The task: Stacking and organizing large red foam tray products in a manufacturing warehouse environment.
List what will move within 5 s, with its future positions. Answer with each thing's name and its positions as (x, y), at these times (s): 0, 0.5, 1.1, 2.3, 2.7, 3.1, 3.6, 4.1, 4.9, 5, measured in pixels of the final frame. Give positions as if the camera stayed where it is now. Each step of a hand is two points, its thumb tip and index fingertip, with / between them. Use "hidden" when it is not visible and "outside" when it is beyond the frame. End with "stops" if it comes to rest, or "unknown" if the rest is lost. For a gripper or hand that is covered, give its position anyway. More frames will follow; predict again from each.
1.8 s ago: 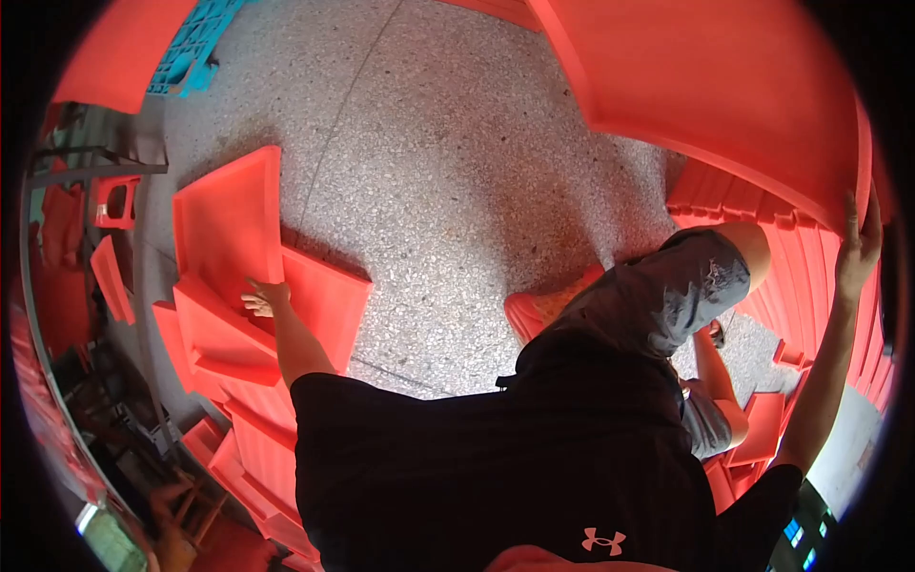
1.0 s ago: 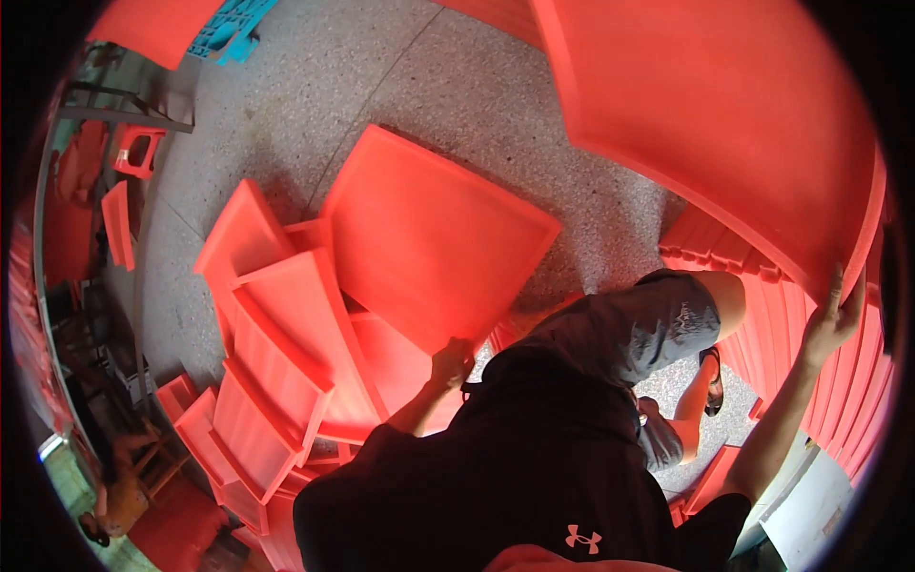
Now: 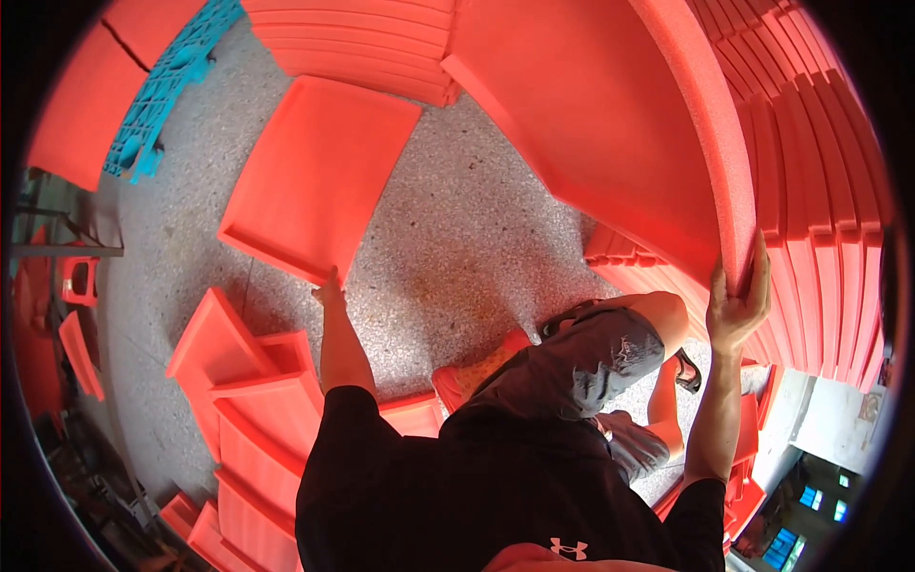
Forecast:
red foam tray: (615, 122) (601, 134) (493, 214) (500, 246) (832, 291) hidden hidden (879, 319) hidden hidden
red foam tray: (322, 174) (318, 174) (405, 305) (528, 291) (771, 388) hidden (874, 263) (871, 319) hidden hidden
small red stool with taped seat: (476, 375) (476, 375) (476, 375) hidden hidden hidden hidden hidden (507, 395) (506, 400)
left hand: (331, 263)/(311, 287) (324, 255)/(310, 265) (380, 348)/(375, 334) (354, 372)/(373, 364) (414, 377)/(450, 356) unknown
right hand: (727, 256)/(758, 230) (717, 266)/(740, 233) (504, 313)/(487, 290) (666, 179)/(649, 171) unknown

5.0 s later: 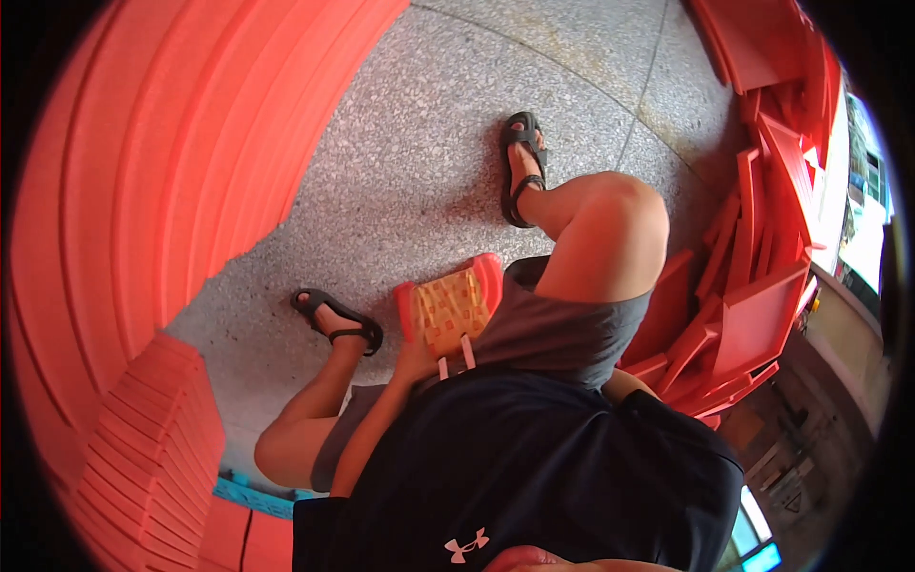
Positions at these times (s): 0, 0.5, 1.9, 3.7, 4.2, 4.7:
small red stool with taped seat: (450, 303) (530, 276) (531, 349) stops
red foam tray: hidden hidden (489, 486) (359, 501) (350, 441) (358, 435)
red foam tray: hidden hidden hidden (416, 487) (412, 397) (427, 475)
left hand: (449, 357)/(422, 312) (541, 322)/(514, 287) (496, 467)/(479, 466) (451, 432)/(452, 434) (415, 370)/(422, 359) (412, 423)/(405, 415)
right hand: (523, 233)/(528, 243) (640, 166)/(639, 167) (473, 477)/(440, 472) (396, 469)/(383, 491) (397, 410)/(378, 429) (416, 420)/(400, 431)

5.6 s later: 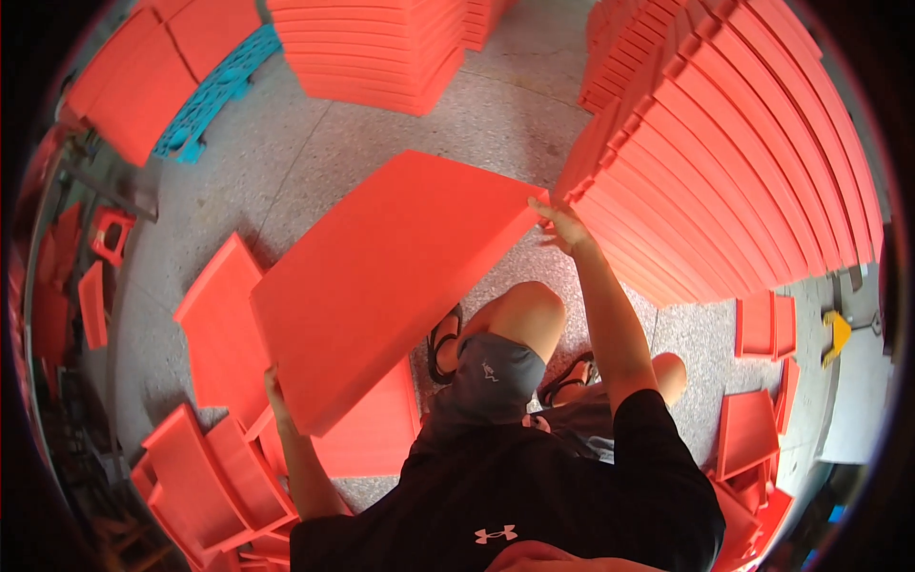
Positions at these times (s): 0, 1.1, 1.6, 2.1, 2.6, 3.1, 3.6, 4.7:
red foam tray: (422, 315) hidden (845, 112) hidden hidden hidden hidden hidden
red foam tray: (222, 322) (222, 322) (222, 322) (222, 322) (222, 322) (241, 330) (266, 299) (341, 251)

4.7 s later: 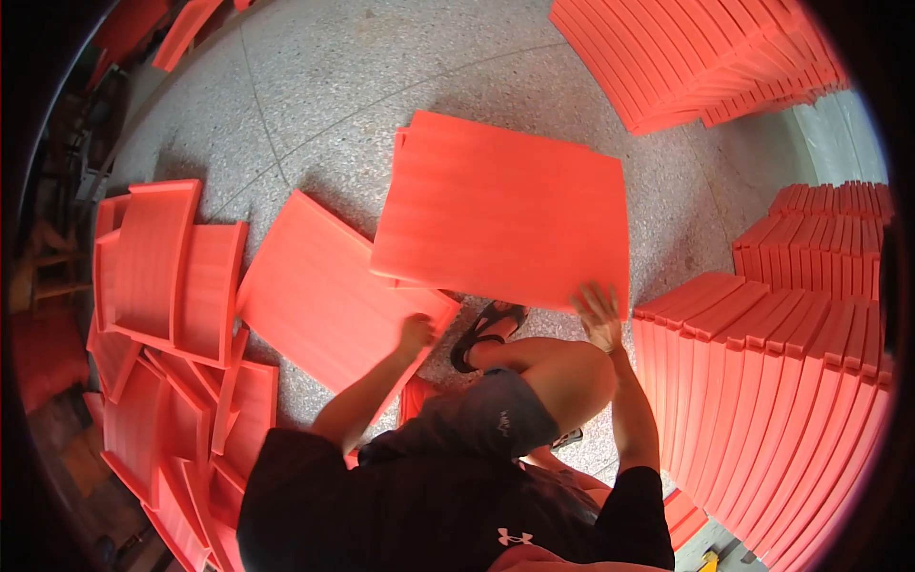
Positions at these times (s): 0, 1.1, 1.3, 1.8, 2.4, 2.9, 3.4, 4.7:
red foam tray: (503, 214) (529, 194) (527, 191) (524, 209) hidden hidden hidden hidden
red foam tray: (399, 150) (488, 123) (490, 121) (466, 121) (767, 318) hidden hidden hidden
left hand: (427, 318)/(430, 318) (381, 268)/(354, 262) (392, 260)/(379, 254) (347, 286)/(339, 276) (484, 29)/(568, 3) unknown
right hand: (585, 314)/(573, 293) (588, 268)/(624, 253) (581, 260)/(589, 249) (589, 254)/(592, 243) unknown

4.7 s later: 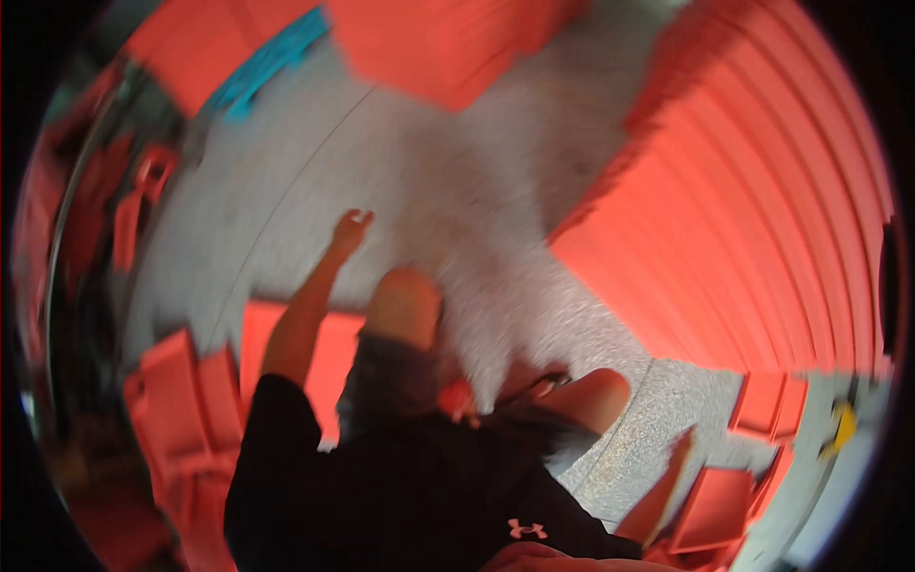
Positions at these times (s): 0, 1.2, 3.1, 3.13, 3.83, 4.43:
red foam tray: (307, 357) (285, 308) (404, 116) (400, 110) (393, 215) (395, 267)
red foam tray: (172, 400) (172, 400) (332, 289) (332, 289) (356, 313) (300, 321)
left hand: (370, 214)/(356, 211) (268, 383)/(253, 380) (329, 358)/(294, 372) (330, 361)/(297, 374) (293, 342)/(281, 326) (298, 325)/(292, 321)
right hand: (690, 431)/(684, 424) (314, 249)/(343, 212) (583, 118)/(613, 106) (579, 122)/(604, 109) (509, 212)/(501, 209) (487, 245)/(488, 228)

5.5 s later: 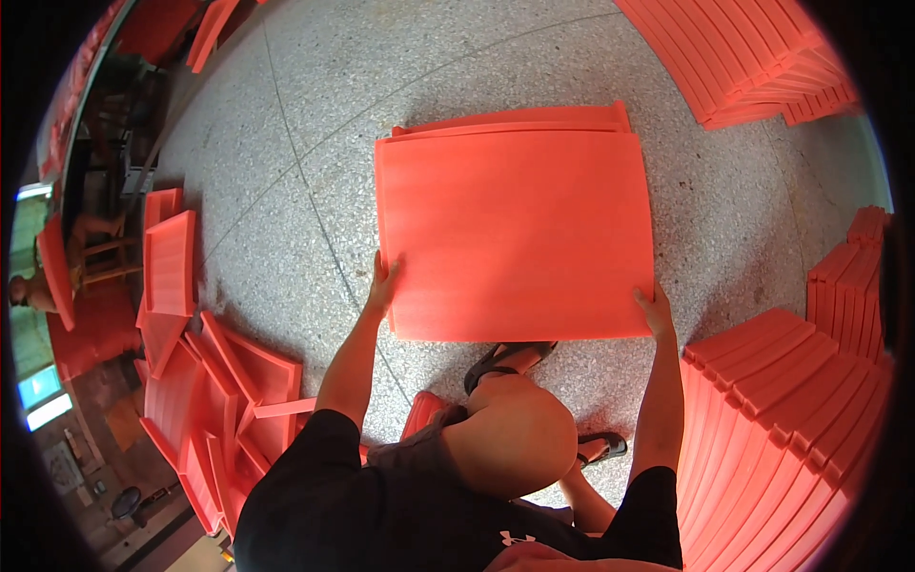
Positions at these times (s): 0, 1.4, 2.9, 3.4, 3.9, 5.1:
red foam tray: (515, 236) (692, 250) outside hidden hidden hidden
left hand: (398, 258)/(390, 246) (381, 252)/(345, 202) (640, 320)/(692, 217) unknown
right hand: (635, 289)/(642, 271) (728, 475)/(759, 454) outside unknown

